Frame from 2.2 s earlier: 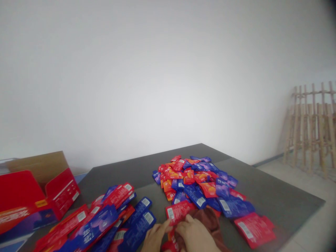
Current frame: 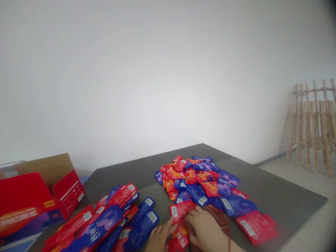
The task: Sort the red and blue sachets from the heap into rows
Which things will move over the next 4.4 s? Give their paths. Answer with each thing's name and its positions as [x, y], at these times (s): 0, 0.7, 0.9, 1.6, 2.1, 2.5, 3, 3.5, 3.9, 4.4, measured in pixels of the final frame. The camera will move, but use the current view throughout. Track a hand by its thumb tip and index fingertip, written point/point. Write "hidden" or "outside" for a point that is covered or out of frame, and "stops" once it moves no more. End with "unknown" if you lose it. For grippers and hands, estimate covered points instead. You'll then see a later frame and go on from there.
brown cloth: [216, 223] [203, 224] [218, 223] [221, 224] [219, 228] [207, 224] [207, 225] [211, 223] [220, 224] [212, 226]
red sachet: [180, 237] [178, 237] [183, 236] [183, 237] [182, 240] [171, 242] [173, 242] [176, 240] [183, 238] [183, 237]
left hand: outside/[176, 221] [163, 251]/[178, 222] [162, 251]/[177, 221] outside/[178, 229] [164, 239]/[171, 224] outside/[175, 237] [162, 251]/[177, 232] stops
right hand: [190, 232]/[186, 229] outside/[180, 249] [199, 231]/[195, 233] [209, 239]/[201, 234] [199, 241]/[188, 233] [180, 248]/[176, 243] [183, 250]/[182, 249] [187, 242]/[182, 237] [202, 235]/[197, 231] [198, 251]/outside

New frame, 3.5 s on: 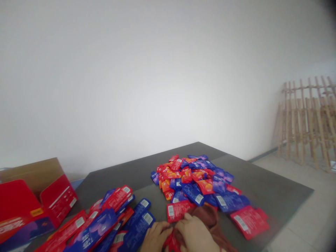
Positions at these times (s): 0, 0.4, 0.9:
brown cloth: [207, 220] [216, 221] [208, 224]
red sachet: [172, 240] [180, 238] [180, 237]
right hand: [183, 241]/[179, 236] [198, 233]/[193, 230] [194, 250]/outside

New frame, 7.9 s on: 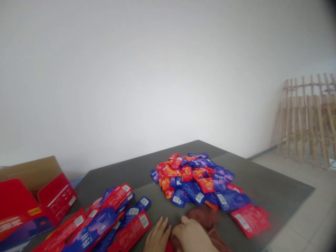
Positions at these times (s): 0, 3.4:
brown cloth: [204, 220] [211, 215]
red sachet: [170, 245] [158, 218]
left hand: [166, 244]/[172, 226] [151, 227]/[162, 212]
right hand: [179, 243]/[176, 241] [200, 228]/[195, 231]

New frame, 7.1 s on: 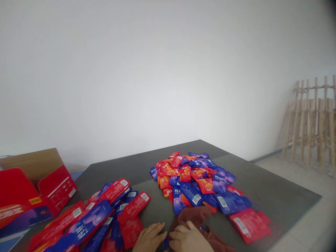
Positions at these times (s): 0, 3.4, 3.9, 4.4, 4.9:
brown cloth: [194, 220] hidden [214, 213] [200, 210] [209, 213]
blue sachet: [167, 242] hidden [180, 231] [173, 231] [179, 227]

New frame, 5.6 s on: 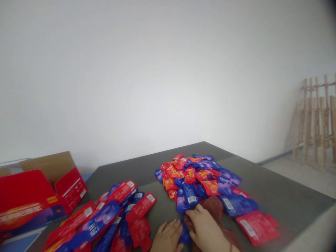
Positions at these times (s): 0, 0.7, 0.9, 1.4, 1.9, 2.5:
brown cloth: [212, 213] [211, 224] [202, 212] [208, 216] [216, 217] [215, 214]
blue sachet: [184, 234] [184, 228] [175, 238] [176, 235] [180, 231] [182, 233]
left hand: [179, 244]/[184, 228] [164, 227]/[171, 225] [166, 233]/[170, 228] [165, 233]/[173, 230] [163, 231]/[171, 226] [164, 233]/[172, 226]
right hand: [195, 231]/[186, 220] [210, 216]/[197, 203] [187, 239]/[174, 224] [183, 237]/[179, 230] [193, 233]/[186, 229] [197, 231]/[188, 231]

